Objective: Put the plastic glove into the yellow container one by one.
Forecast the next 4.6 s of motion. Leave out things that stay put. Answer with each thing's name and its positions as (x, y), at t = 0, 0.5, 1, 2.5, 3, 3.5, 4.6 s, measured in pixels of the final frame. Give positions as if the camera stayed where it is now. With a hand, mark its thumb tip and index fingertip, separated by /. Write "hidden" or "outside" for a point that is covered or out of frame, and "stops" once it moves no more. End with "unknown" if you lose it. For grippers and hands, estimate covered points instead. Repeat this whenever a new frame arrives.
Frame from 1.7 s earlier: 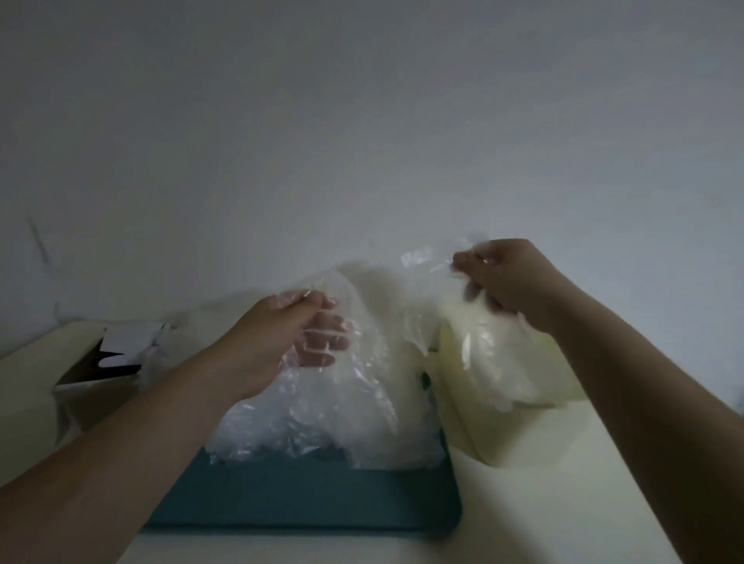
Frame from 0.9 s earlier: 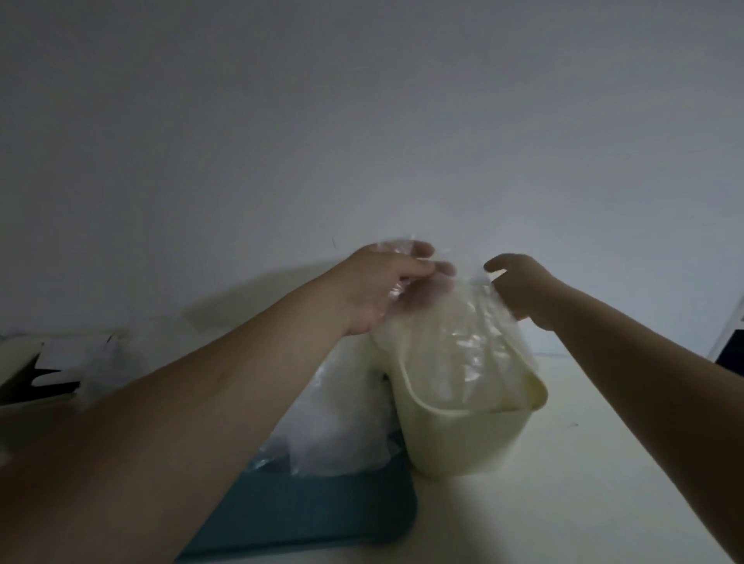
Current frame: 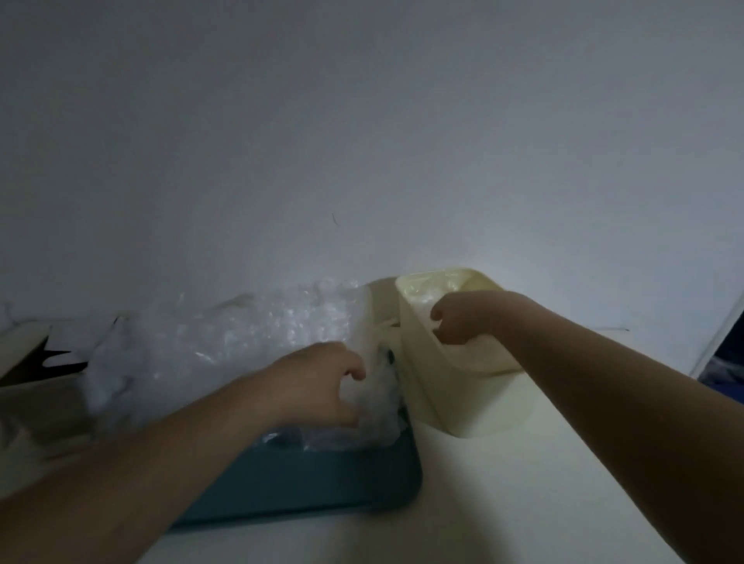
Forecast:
clear plastic glove: hidden (341, 388) (352, 420) (384, 373) (409, 400) (372, 349) hidden
clear plastic glove: hidden hidden hidden hidden (322, 352) (323, 337) (449, 325)
left hand: (363, 414)/(363, 382) (309, 331)/(320, 343) (327, 414)/(329, 424) unknown
right hand: (441, 332)/(444, 328) (329, 373)/(330, 298) (324, 411)/(326, 352) (375, 284)/(376, 311) (372, 346)/(373, 369) (366, 284)/(367, 304) (507, 249)/(492, 241)

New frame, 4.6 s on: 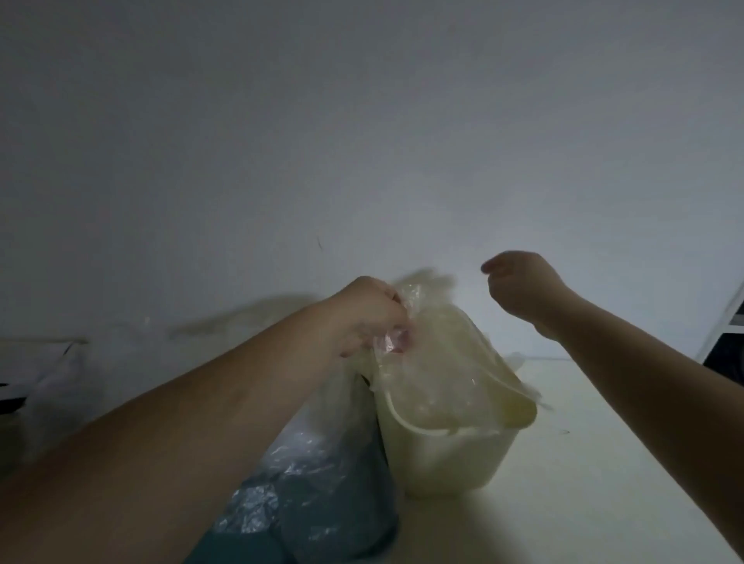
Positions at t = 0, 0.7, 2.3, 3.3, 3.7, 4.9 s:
clear plastic glove: (436, 361) (426, 401) hidden hidden hidden hidden
clear plastic glove: (331, 494) (331, 494) (381, 493) (369, 450) (453, 350) hidden
clear plastic glove: hidden hidden hidden (266, 422) (305, 355) (442, 388)
left hand: (401, 336)/(407, 320) (375, 307)/(380, 294) (314, 437)/(312, 439) (287, 359)/(289, 362) (290, 294)/(295, 303) (391, 292)/(388, 279)
right hand: (495, 283)/(480, 273) (402, 409)/(392, 387) (312, 408)/(318, 428) (341, 353)/(333, 373) (430, 274)/(430, 279) (411, 388)/(396, 362)

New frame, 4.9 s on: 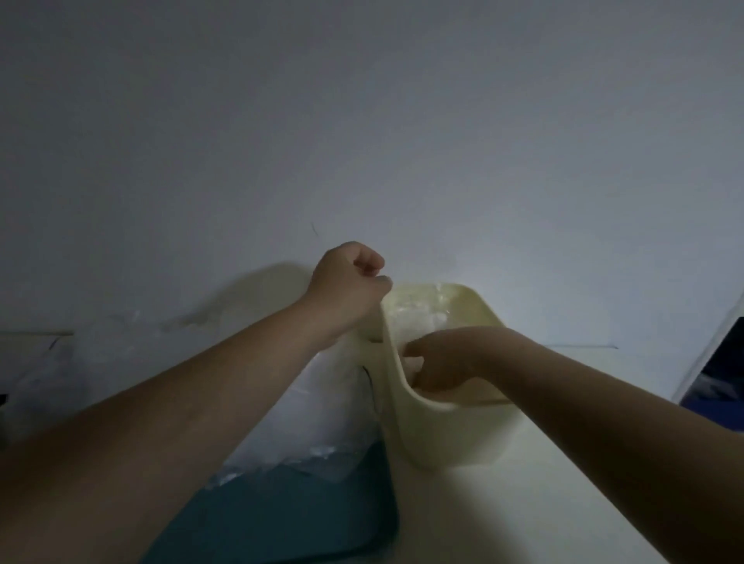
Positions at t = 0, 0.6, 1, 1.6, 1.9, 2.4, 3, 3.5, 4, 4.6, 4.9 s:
clear plastic glove: hidden (325, 415) (276, 382) (283, 416) (280, 379) (304, 342) (451, 332) hidden hidden hidden hidden
clear plastic glove: hidden hidden hidden (233, 397) (234, 387) (210, 355) (302, 301) (437, 317) (440, 373) hidden hidden
clear plastic glove: hidden hidden hidden hidden hidden (318, 485) (318, 485) (318, 485) (318, 485) (330, 476) (294, 426)
left hand: (388, 279)/(384, 265) (312, 411)/(315, 420) (242, 342)/(254, 356) (240, 356)/(228, 369) (237, 340)/(247, 345) (190, 320)/(204, 317) (276, 259)/(291, 263) (402, 279)/(406, 278) (376, 281)/(357, 253) (320, 493)/(300, 489) (268, 409)/(269, 420)
right hand: (410, 378)/(394, 351) (340, 337)/(306, 306) (244, 373)/(269, 301) (267, 343)/(271, 351) (285, 346)/(292, 367) (333, 291)/(320, 299) (468, 281)/(469, 296) (538, 221)/(524, 204) (406, 374)/(398, 348) (355, 323)/(338, 288) (251, 407)/(263, 350)

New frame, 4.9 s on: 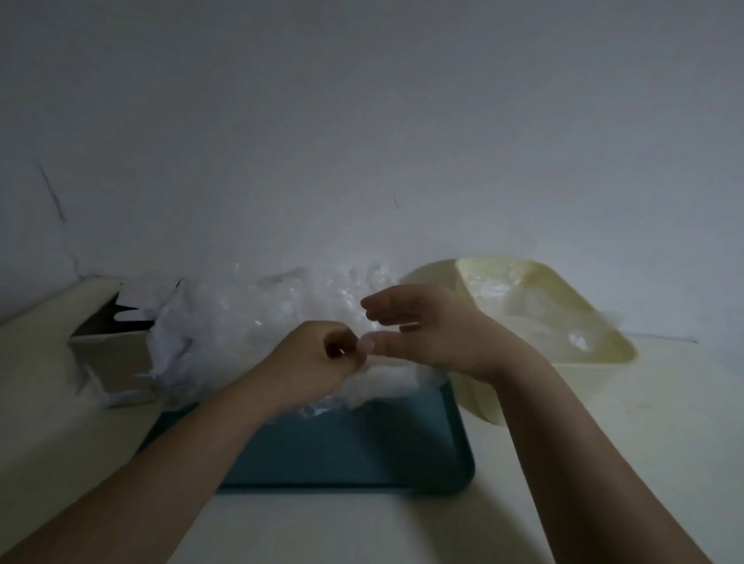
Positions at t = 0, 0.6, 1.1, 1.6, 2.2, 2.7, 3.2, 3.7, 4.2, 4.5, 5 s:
clear plastic glove: (384, 372) (385, 340) (415, 397) (409, 393) (415, 368) (390, 349) (406, 406) (401, 354) (417, 328) (400, 416) (399, 411)
clear plastic glove: hidden hidden hidden (355, 331) (350, 303) (348, 304) (340, 326) (336, 277) (349, 330) (348, 351) (340, 343)
left hand: (361, 355)/(363, 364) (343, 301)/(345, 316) (343, 371)/(365, 343) (326, 294)/(333, 291) (329, 284)/(338, 298) (358, 276)/(350, 284) (355, 272)/(359, 277) (305, 222)/(295, 213) (326, 264)/(327, 262) (348, 286)/(358, 302) (329, 276)/(330, 278)
right hand: (361, 345)/(363, 301) (394, 281)/(394, 303) (376, 353)/(378, 373) (391, 341)/(386, 356) (389, 313)/(389, 333) (372, 293)/(359, 293) (367, 339)/(380, 353) (375, 306)/(370, 314) (389, 269)/(374, 289) (348, 337)/(338, 349) (385, 351)/(406, 367)

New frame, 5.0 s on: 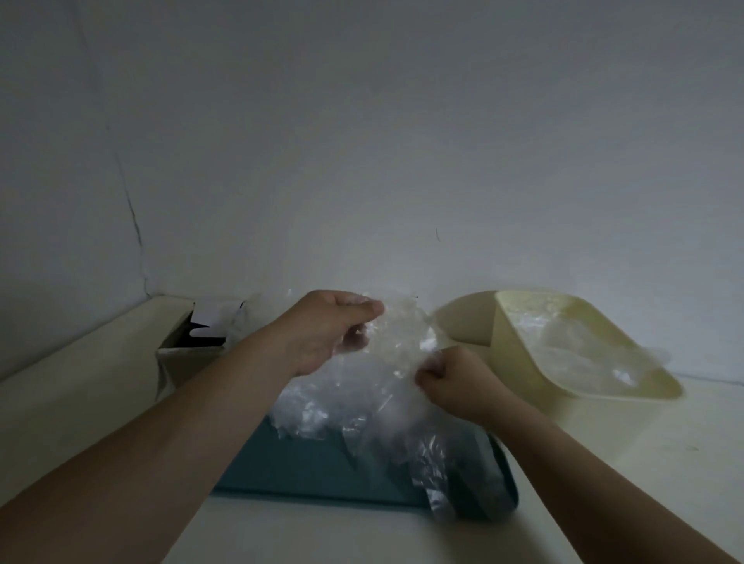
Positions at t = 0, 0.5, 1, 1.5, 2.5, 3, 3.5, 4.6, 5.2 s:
clear plastic glove: (442, 436) (520, 339) (579, 344) hidden hidden hidden hidden hidden hidden
clear plastic glove: (389, 366) (417, 315) (475, 316) (577, 320) (566, 371) hidden hidden hidden hidden
clear plastic glove: hidden hidden (432, 430) (432, 430) (432, 430) (429, 411) (411, 376) (440, 384) (487, 417)
left hand: (382, 305)/(381, 307) (381, 217)/(392, 225) (487, 219)/(497, 229) (551, 241)/(553, 251) (462, 394)/(452, 389) (417, 369)/(406, 389) (405, 336)/(415, 327) (389, 345)/(382, 333) (404, 379)/(409, 386)
right hand: (428, 377)/(448, 393) (471, 271)/(463, 279) (574, 300)/(579, 311) (606, 251)/(620, 240) (531, 351)/(550, 334) (431, 323)/(428, 310) (425, 321)/(413, 332) (444, 316)/(441, 333) (439, 363)/(443, 378)

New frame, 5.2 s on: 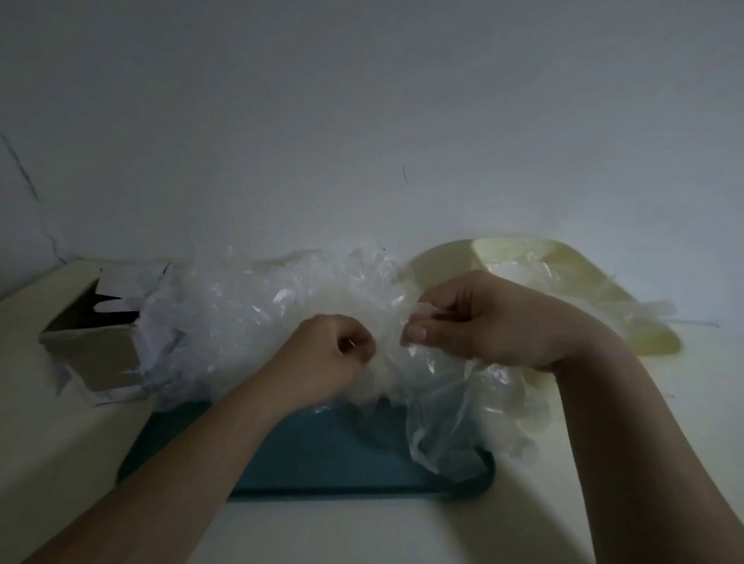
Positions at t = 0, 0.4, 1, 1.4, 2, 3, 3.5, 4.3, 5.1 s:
clear plastic glove: (465, 401) (426, 377) (430, 358) (487, 364) (573, 310) hidden hidden hidden hidden
clear plastic glove: (366, 349) (364, 316) (359, 313) (327, 286) (449, 266) (550, 292) (530, 331) hidden hidden
clear plastic glove: hidden hidden hidden hidden hidden hidden hidden (416, 356) (376, 319)
left hand: (368, 346)/(374, 354) (336, 303)/(361, 302) (297, 245)/(356, 277) (318, 214)/(323, 217) (408, 203)/(436, 214) (514, 243)/(528, 233) (491, 220)/(486, 202) (412, 379)/(408, 387) (334, 286)/(335, 297)
right hand: (406, 331)/(411, 350) (390, 294)/(384, 303) (415, 273)/(411, 291) (458, 269)/(455, 291) (529, 221)/(520, 237) (623, 180)/(607, 162) (495, 320)/(483, 299) (440, 290)/(408, 260) (392, 267)/(384, 272)

